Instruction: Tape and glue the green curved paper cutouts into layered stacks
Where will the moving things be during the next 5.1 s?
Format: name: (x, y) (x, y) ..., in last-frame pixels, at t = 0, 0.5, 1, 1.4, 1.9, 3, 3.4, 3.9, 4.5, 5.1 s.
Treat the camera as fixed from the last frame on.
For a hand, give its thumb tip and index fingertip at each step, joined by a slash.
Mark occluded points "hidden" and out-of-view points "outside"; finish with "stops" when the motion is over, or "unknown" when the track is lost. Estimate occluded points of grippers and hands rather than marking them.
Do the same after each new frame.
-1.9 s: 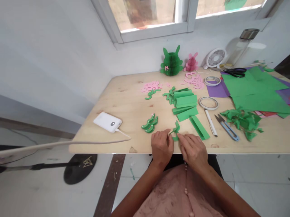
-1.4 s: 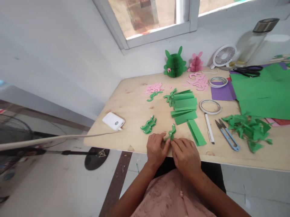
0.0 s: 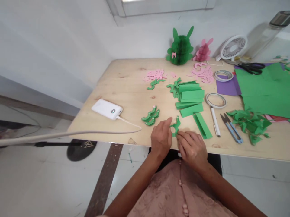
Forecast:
left hand: (169, 129)/(172, 119) (172, 129)/(176, 123) (173, 131)/(176, 124) (173, 131)/(178, 125) (173, 132)/(179, 124) (173, 132)/(178, 124) (173, 131)/(177, 124) (168, 128)/(173, 121) (172, 128)/(171, 118) (169, 131)/(170, 122)
right hand: (180, 141)/(176, 137) (180, 141)/(176, 137) (180, 142)/(175, 137) (204, 142)/(199, 133) (253, 125)/(254, 121) (253, 116)/(254, 111) (223, 122)/(222, 116) (208, 129)/(208, 124) (207, 130)/(205, 123) (195, 115)/(192, 111)

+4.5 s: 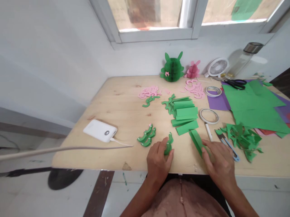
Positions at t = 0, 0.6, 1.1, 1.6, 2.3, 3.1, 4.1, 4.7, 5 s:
left hand: (169, 149)/(168, 139) (167, 153)/(167, 143) (168, 155)/(167, 144) (164, 155)/(169, 148) (166, 154)/(172, 148) (167, 157)/(170, 151) (174, 148)/(172, 139) (166, 154)/(168, 149) (167, 156)/(170, 151)
right hand: (204, 149)/(202, 143) (191, 136)/(188, 130) (183, 159)/(178, 151) (179, 164)/(173, 155) (175, 164)/(170, 155) stops

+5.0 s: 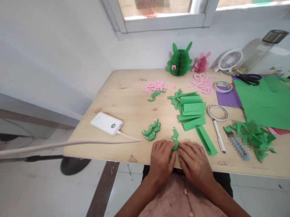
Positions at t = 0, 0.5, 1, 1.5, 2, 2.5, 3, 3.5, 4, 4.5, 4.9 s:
layered green curved paper cutout: (175, 138) (175, 138) (175, 137) (175, 136) (176, 137) (176, 138) (176, 137) (175, 133) (174, 132) (174, 133) (174, 135)
single green curved paper cutout: hidden hidden hidden hidden hidden hidden hidden (173, 99) (172, 100) (173, 95) (182, 139)
left hand: (173, 151)/(176, 146) (169, 148)/(174, 141) (169, 146)/(173, 139) (169, 146)/(172, 139) (169, 146)/(173, 138) (170, 146)/(173, 138) (172, 147)/(174, 138) (171, 147)/(173, 137) (168, 145)/(171, 137) (169, 144)/(171, 137) (168, 146)/(171, 141)
right hand: (181, 157)/(176, 151) (183, 156)/(175, 150) (182, 155)/(175, 150) (182, 154)/(176, 150) (183, 155)/(176, 149) (182, 156)/(175, 150) (187, 156)/(180, 148) (184, 101)/(183, 100) (169, 97)/(172, 95) (172, 90)/(173, 92) (186, 128)/(189, 131)

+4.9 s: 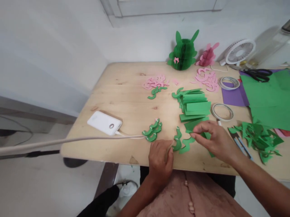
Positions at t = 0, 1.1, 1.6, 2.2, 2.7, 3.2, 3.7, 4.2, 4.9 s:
single green curved paper cutout: (186, 144) (188, 145) (198, 144) stops
blue-handled thread snips: (240, 144) (240, 144) (240, 144) (240, 144) (240, 144) (248, 147) (244, 142) (258, 141) (284, 152)
white double-sided tape roll: (222, 112) (222, 112) (222, 112) (222, 112) (222, 112) (222, 112) (222, 112) (224, 110) (245, 114)
left hand: (171, 149)/(174, 144) (171, 145)/(174, 143) (167, 143)/(168, 141) (171, 149)/(171, 144) (175, 151)/(178, 147) (194, 148)/(199, 144) (228, 126)/(228, 124) (226, 118)/(226, 120) (242, 122)/(241, 124)
right hand: (191, 132)/(194, 135) (188, 152)/(183, 146) (214, 144)/(209, 138) (239, 118)/(234, 115) (242, 117)/(239, 117) (240, 145)/(241, 135) (240, 142)/(239, 134) (259, 143)/(254, 138) (278, 141)/(276, 141)

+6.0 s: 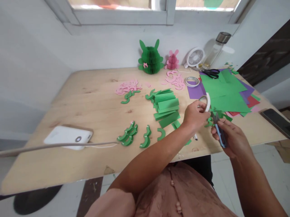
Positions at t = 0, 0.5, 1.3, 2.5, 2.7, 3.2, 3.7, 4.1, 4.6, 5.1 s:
blue-handled thread snips: (219, 130) (230, 131) (227, 116) (213, 119) (213, 118) (217, 121) (214, 119) (202, 130) stops
white double-sided tape roll: (204, 103) (206, 105) (207, 107) (191, 129) (189, 132) (183, 135) (182, 132) (182, 134) (183, 135) (184, 136)
left hand: (209, 114)/(208, 110) (205, 115)/(206, 112) (207, 116)/(207, 113) (197, 141)/(194, 141) (194, 144)/(193, 143) (193, 134)/(192, 130) (189, 127)/(188, 130) (187, 127)/(186, 130) (188, 129)/(186, 132) (188, 130)/(186, 132)
right hand: (216, 122)/(216, 124) (228, 124)/(229, 127) (215, 116)/(218, 115) (200, 120)/(199, 119) (198, 120)/(203, 125) (197, 125)/(200, 129) (210, 124)/(201, 119) (198, 131)/(191, 133) (197, 131)/(190, 131) (197, 132)/(190, 131)

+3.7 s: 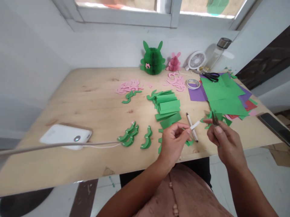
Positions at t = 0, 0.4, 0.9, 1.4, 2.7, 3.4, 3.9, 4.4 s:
blue-handled thread snips: (215, 121) (204, 131) (201, 130) (203, 131) (202, 133) (204, 135) stops
white double-sided tape roll: (186, 134) (185, 136) (186, 137) (187, 137) (189, 137) (191, 138) stops
right hand: (213, 126)/(204, 121) (201, 133)/(194, 135) (200, 133)/(192, 133) (200, 134)/(192, 133) (198, 136)/(191, 134) (198, 139)/(193, 134) (199, 138)/(191, 134) (198, 138)/(190, 132)

